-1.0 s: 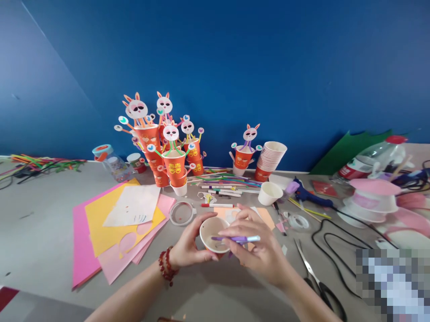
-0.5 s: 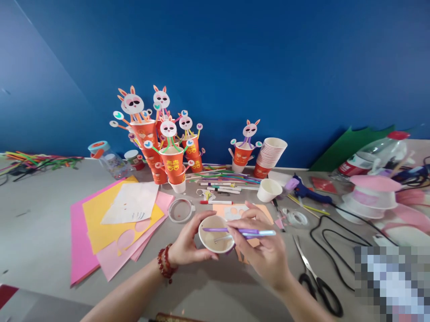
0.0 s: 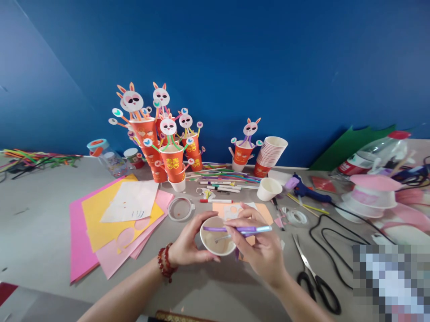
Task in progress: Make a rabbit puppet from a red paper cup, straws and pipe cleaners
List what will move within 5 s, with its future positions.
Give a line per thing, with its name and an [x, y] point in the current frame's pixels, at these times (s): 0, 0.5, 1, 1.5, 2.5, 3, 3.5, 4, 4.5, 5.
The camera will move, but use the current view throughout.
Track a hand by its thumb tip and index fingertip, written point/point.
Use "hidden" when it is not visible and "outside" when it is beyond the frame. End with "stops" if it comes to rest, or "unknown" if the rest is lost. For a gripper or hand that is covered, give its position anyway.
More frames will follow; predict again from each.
white straw with purple pipe cleaners: [243, 230] [240, 229] [236, 230] [228, 212] [226, 213] [231, 218] [232, 218] [232, 219] [237, 229] [229, 215]
left hand: [219, 267]/[215, 214] [223, 265]/[215, 213] [225, 270]/[214, 220] [216, 253]/[207, 209] [221, 264]/[218, 218] [223, 266]/[219, 219] [223, 265]/[219, 219] [223, 265]/[219, 218] [223, 264]/[219, 218] [220, 256]/[214, 212]
right hand: [231, 227]/[225, 226] [230, 227]/[224, 225] [225, 228]/[223, 228] [236, 230]/[231, 216] [234, 234]/[233, 236] [231, 234]/[230, 237] [232, 234]/[230, 236] [230, 237]/[231, 241] [230, 237]/[227, 236] [231, 235]/[230, 237]

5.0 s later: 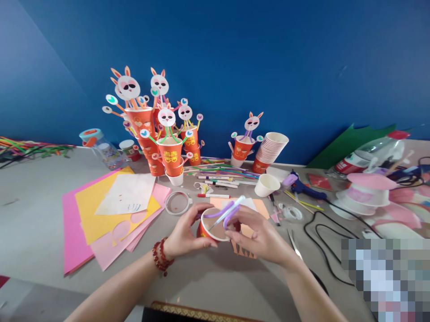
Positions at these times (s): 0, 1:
red paper cup: [216, 227] [218, 237]
white straw with purple pipe cleaners: [228, 210] [237, 214]
right hand: [229, 230]/[228, 232] [226, 218]/[226, 217]

